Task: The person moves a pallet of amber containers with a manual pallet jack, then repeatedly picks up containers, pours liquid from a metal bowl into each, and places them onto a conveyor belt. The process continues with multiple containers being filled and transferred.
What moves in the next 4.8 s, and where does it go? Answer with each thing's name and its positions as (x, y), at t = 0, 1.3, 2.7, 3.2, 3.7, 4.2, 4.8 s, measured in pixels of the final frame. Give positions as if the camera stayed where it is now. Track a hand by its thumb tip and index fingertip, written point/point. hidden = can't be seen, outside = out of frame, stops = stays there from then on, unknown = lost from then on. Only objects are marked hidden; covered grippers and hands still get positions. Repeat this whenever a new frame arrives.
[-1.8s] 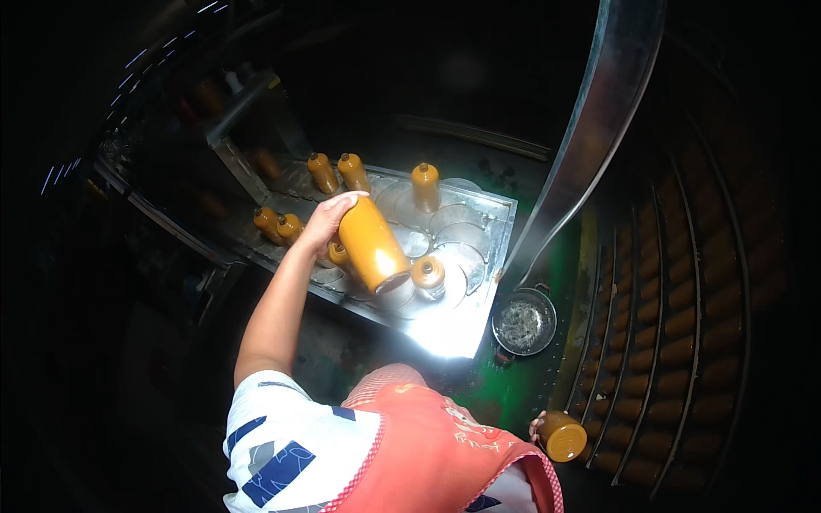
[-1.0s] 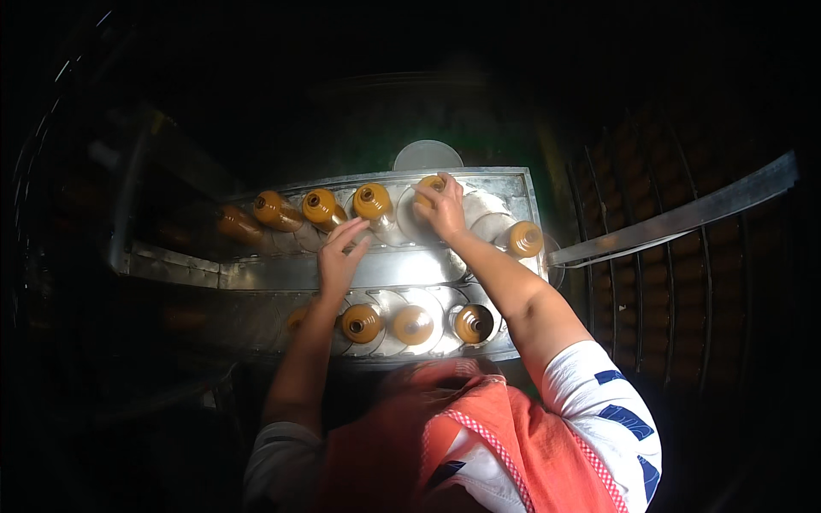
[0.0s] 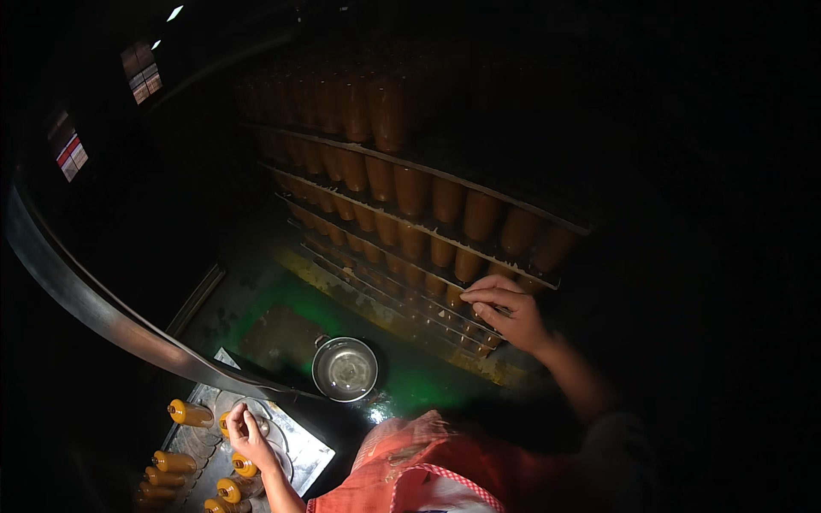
amber bottle: hidden (513, 66) (277, 331) (259, 484) (188, 409) (195, 413) (195, 413)
amber bottle: hidden (557, 90) (330, 314) (421, 381) (287, 439) (215, 383) (211, 392)
left hand: (249, 411)/(244, 404) (527, 84)/(530, 66) (278, 331)/(295, 322) (224, 470)/(236, 460) (180, 401)/(171, 391) (218, 439)/(210, 424) (266, 465)/(261, 443)
right hand: (472, 308)/(458, 298) (567, 83)/(577, 68) (328, 301)/(307, 312) (411, 368)/(394, 373) (278, 405)/(267, 400) (217, 392)/(207, 382) (310, 358)/(299, 355)

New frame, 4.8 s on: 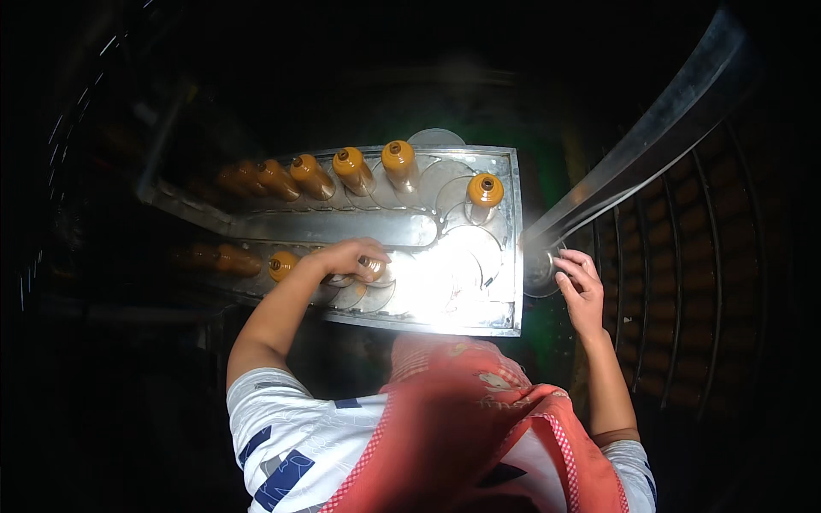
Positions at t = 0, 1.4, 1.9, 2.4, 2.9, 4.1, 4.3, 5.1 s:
amber bottle: hidden hidden hidden hidden (670, 180) (422, 319) (312, 267) (278, 185)
amber bottle: hidden hidden hidden hidden hidden (666, 420) (649, 408) (354, 316)

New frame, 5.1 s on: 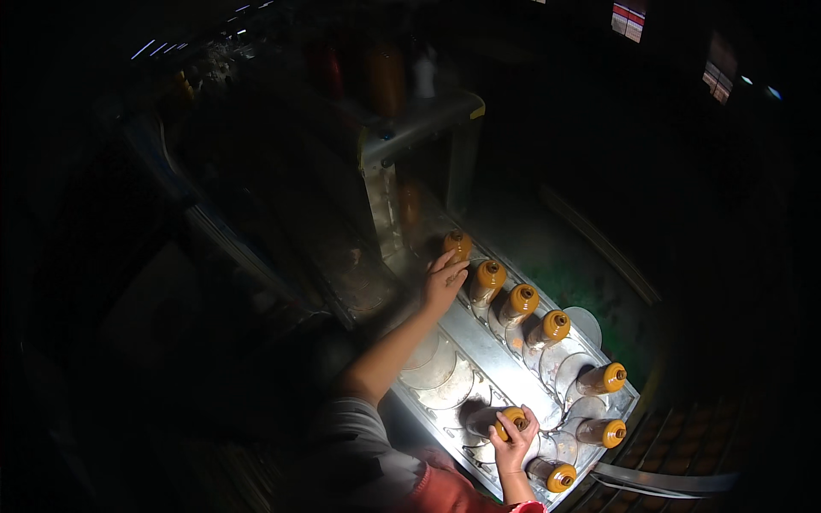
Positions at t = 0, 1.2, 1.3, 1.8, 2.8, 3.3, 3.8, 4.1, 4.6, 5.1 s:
amber bottle: hidden hidden hidden hidden (654, 464) (642, 491) (587, 426) (566, 350) (567, 343) (567, 343)
amber bottle: hidden hidden hidden hidden outside hidden outside (637, 507) (638, 401) (682, 462)

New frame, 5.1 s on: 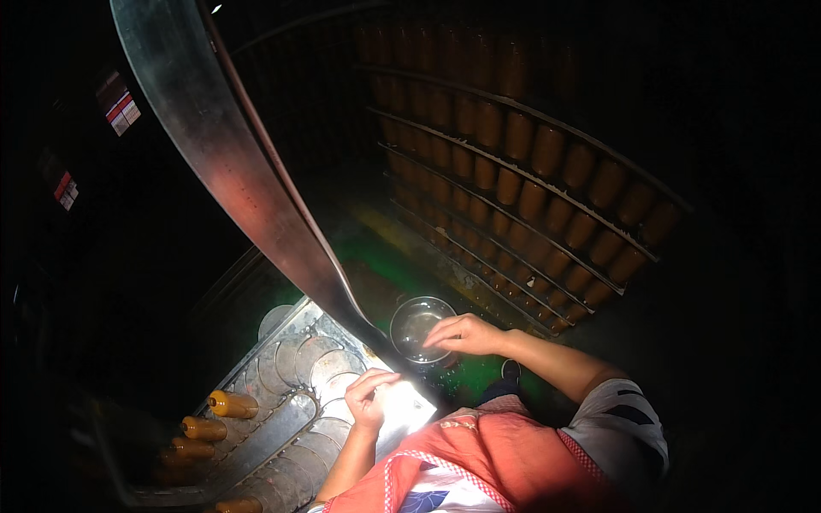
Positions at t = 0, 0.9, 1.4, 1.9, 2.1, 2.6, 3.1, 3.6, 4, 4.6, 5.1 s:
amber bottle: hidden hidden (367, 36) (367, 36) (367, 36) (360, 36) (331, 69) (423, 227) (440, 237) (208, 285) (190, 407)
amber bottle: hidden hidden (384, 37) (384, 37) (384, 37) (379, 40) (350, 90) (384, 246) (363, 238) (174, 355) (169, 407)
left hand: (386, 383)/(391, 375) (335, 196)/(342, 193) (331, 50)/(336, 47) (360, 32)/(370, 24) (362, 40)/(373, 30) (367, 42)/(371, 28) (337, 59)/(357, 56) (437, 231)/(436, 247) (451, 252)/(445, 268) (239, 317)/(243, 336) (210, 416)/(206, 426)
right hand: (440, 349)/(427, 347) (465, 176)/(458, 174) (398, 134)/(391, 135) (375, 124)/(371, 121) (366, 94)/(364, 92) (379, 41)/(384, 27) (348, 94)/(362, 91) (383, 279)/(402, 270) (376, 285)/(395, 272) (194, 390)/(183, 399) (207, 433)/(200, 443)

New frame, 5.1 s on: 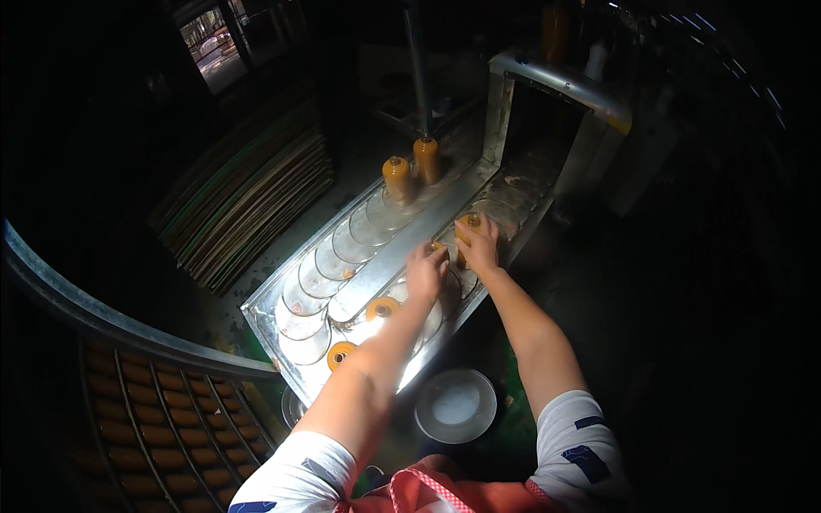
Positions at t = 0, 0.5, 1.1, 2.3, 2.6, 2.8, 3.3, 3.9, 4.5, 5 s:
amber bottle: (436, 256) (372, 323) hidden hidden hidden hidden hidden hidden hidden hidden
amber bottle: (468, 235) (402, 302) hidden hidden hidden hidden hidden hidden hidden hidden
amber bottle: hidden hidden hidden (227, 466) (236, 455) (242, 454) (323, 395) (429, 295) (429, 295) hidden
amber bottle: hidden hidden hidden (224, 433) (235, 445) (267, 445) (407, 298) (445, 255) hidden hidden
left hand: (444, 265)/(443, 250) (300, 491)/(301, 480) unknown
right hand: (459, 242)/(457, 223) (334, 446)/(330, 444) unknown

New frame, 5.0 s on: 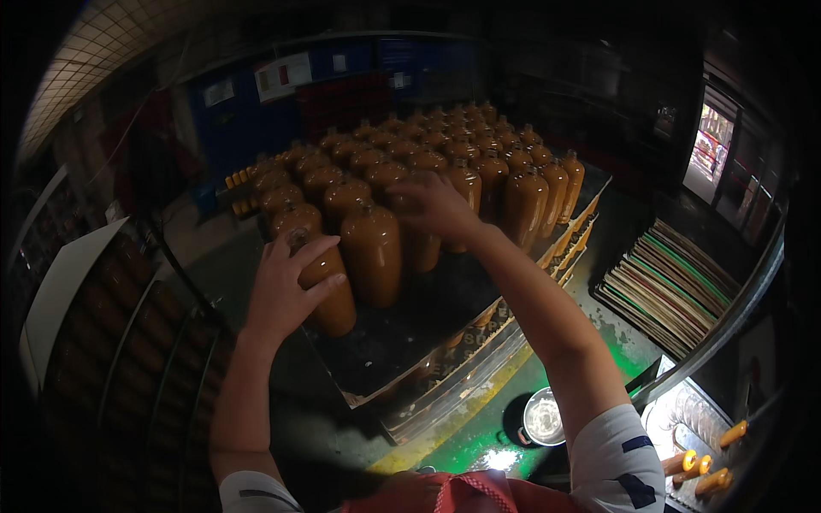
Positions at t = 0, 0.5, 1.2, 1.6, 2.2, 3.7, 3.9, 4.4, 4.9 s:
amber bottle: (323, 285) (523, 388) (564, 369) (578, 376) (696, 459) hidden hidden hidden hidden
amber bottle: (418, 231) (550, 298) (612, 386) (611, 422) (689, 465) hidden hidden hidden hidden
amber bottle: hidden hidden hidden hidden hidden (368, 239) (412, 296) (555, 382) (563, 366)
amber bottle: (523, 208) (523, 208) hidden hidden hidden (515, 207) (577, 249) (617, 362) (621, 381)
left hand: (336, 281)/(330, 243) (392, 399)/(374, 337) (565, 384)/(566, 378) (558, 367)/(569, 379) (679, 471)/(690, 461) (386, 241)/(387, 204) (403, 320)/(387, 266) (545, 355)/(563, 357) (568, 365)/(580, 372)
right hand: (401, 222)/(389, 189) (590, 291)/(598, 263) (623, 373)/(614, 369) (642, 412)/(634, 405) (691, 457)/(700, 452) (512, 193)/(515, 168) (597, 232)/(603, 213) (638, 360)/(622, 358) (635, 373)/(624, 368)

